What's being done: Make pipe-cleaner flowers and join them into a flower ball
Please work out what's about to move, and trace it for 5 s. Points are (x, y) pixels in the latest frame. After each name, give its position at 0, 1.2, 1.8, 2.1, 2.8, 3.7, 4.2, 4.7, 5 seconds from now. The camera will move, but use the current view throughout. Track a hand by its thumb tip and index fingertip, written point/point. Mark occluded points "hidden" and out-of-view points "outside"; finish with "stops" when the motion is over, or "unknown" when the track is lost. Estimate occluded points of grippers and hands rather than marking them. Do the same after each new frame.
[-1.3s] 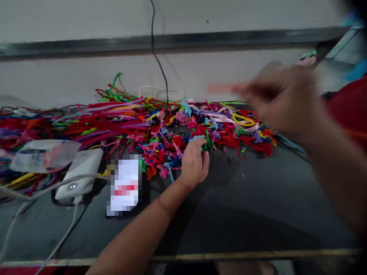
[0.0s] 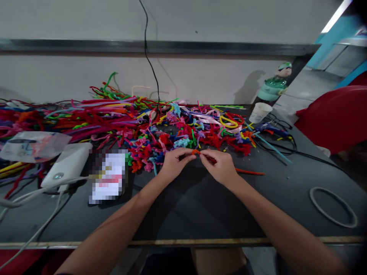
orange pipe cleaner: (206, 156) (201, 158) (216, 149) (213, 153) (205, 155) (200, 154) (198, 156) (198, 158) (198, 161)
left hand: (195, 157)/(195, 153) (193, 161)/(198, 158) (140, 167)/(103, 153) unknown
right hand: (202, 157)/(198, 155) (199, 159)/(196, 159) (217, 150)/(209, 142) (212, 155)/(207, 140) (203, 156)/(201, 159) (199, 156)/(197, 153) (196, 157)/(195, 159) (195, 159)/(196, 164) (196, 162)/(196, 164)

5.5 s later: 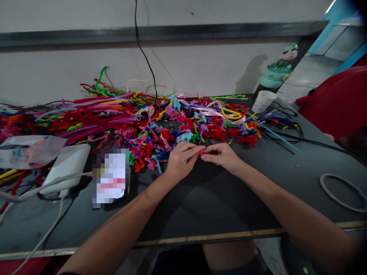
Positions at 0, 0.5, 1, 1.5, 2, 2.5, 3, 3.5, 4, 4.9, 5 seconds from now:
orange pipe cleaner: (202, 153) (204, 150) (206, 158) (204, 154) (206, 156) (205, 160) (204, 157) (206, 152) (204, 145) stops
left hand: (198, 153)/(206, 148) (198, 151)/(206, 144) (201, 159)/(206, 155) (199, 154)/(198, 159) (197, 157)/(201, 153) (198, 161)/(198, 160) (197, 152)/(197, 159) (199, 148)/(198, 148) (196, 146)/(197, 147) (200, 149)/(198, 150) (200, 150)/(198, 151)
right hand: (202, 159)/(201, 156) (204, 151)/(203, 157) (204, 158)/(208, 163) (206, 155)/(207, 157) (205, 158)/(207, 160) (203, 162)/(207, 164) (205, 158)/(204, 162) (205, 154)/(201, 153) (215, 144)/(210, 140) (205, 153)/(202, 149) (205, 152)/(203, 149)

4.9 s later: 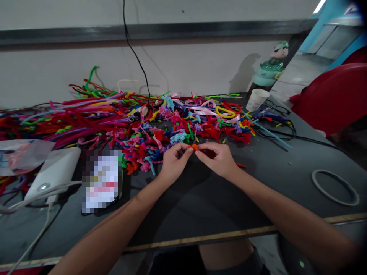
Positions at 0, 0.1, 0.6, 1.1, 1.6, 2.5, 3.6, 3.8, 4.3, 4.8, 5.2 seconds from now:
orange pipe cleaner: (196, 148) (196, 147) (201, 163) (204, 160) (203, 156) (202, 155) (201, 154) (202, 154) (201, 155) stops
left hand: (193, 150)/(192, 151) (193, 150)/(192, 152) (194, 162)/(203, 158) (198, 161)/(196, 163) (196, 159)/(198, 155) (196, 153)/(195, 156) (195, 152)/(196, 154) (195, 152)/(196, 153) (150, 165)/(138, 144) (119, 193)/(106, 188) (128, 179)/(83, 169)
right hand: (198, 153)/(195, 150) (198, 152)/(196, 150) (201, 166)/(203, 170) (205, 163)/(204, 163) (203, 158)/(200, 157) (200, 156)/(200, 157) stops

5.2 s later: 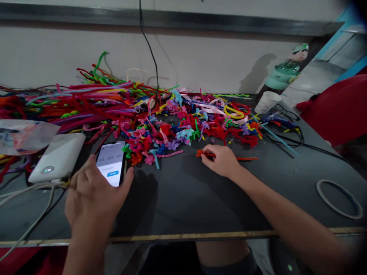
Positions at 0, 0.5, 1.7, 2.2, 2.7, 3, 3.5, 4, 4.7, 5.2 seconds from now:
orange pipe cleaner: (204, 154) (203, 156) (205, 154) (205, 153) (204, 154) (205, 149) (205, 146) (204, 145) stops
black smartphone: (110, 167) (110, 166) (158, 141) stops
left hand: (132, 170)/(88, 155) (130, 163)/(93, 170) (159, 132)/(139, 127) (140, 126)/(131, 123) (146, 123)/(137, 111) (196, 148)/(208, 144) (205, 148)/(207, 147) (201, 144)/(201, 146) stops

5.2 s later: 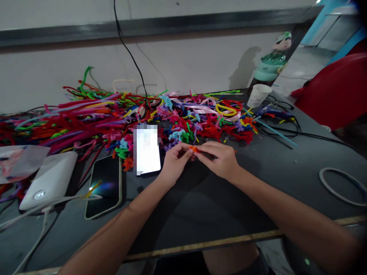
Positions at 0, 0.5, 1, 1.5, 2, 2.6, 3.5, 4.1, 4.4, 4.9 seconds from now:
orange pipe cleaner: (194, 151) (198, 147) (203, 150) (198, 157) (195, 156) (196, 155) (199, 153) (195, 154) (199, 154) (198, 156)
left hand: (195, 150)/(195, 150) (190, 155)/(179, 136) (194, 160)/(203, 148) (194, 157)/(192, 158) (181, 147)/(166, 133) (193, 160)/(181, 144) (194, 158)/(195, 147) (191, 152)/(189, 162) (191, 157)/(195, 152) (193, 157)/(190, 160)
right hand: (200, 155)/(194, 149) (203, 150)/(200, 149) (201, 154)/(200, 155) (198, 158)/(198, 158) (198, 156)/(196, 157) (198, 156)/(197, 156) (199, 156)/(197, 156) (199, 156)/(196, 156) (201, 153)/(198, 154) (200, 158)/(198, 157)

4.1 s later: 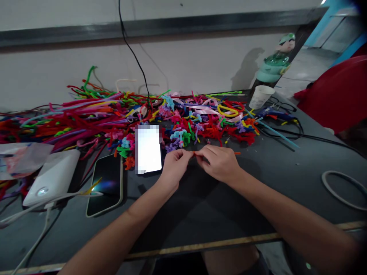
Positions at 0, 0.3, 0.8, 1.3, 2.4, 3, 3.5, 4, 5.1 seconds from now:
black smartphone: (149, 150) (149, 150) (149, 150) (149, 150) (149, 150) (112, 162) (103, 168) (91, 175) (91, 175)
left hand: (192, 152)/(190, 162) (192, 157)/(196, 152) (194, 157)/(191, 160) (196, 156)/(195, 157) (163, 143)/(137, 137) (135, 157)/(105, 161) unknown

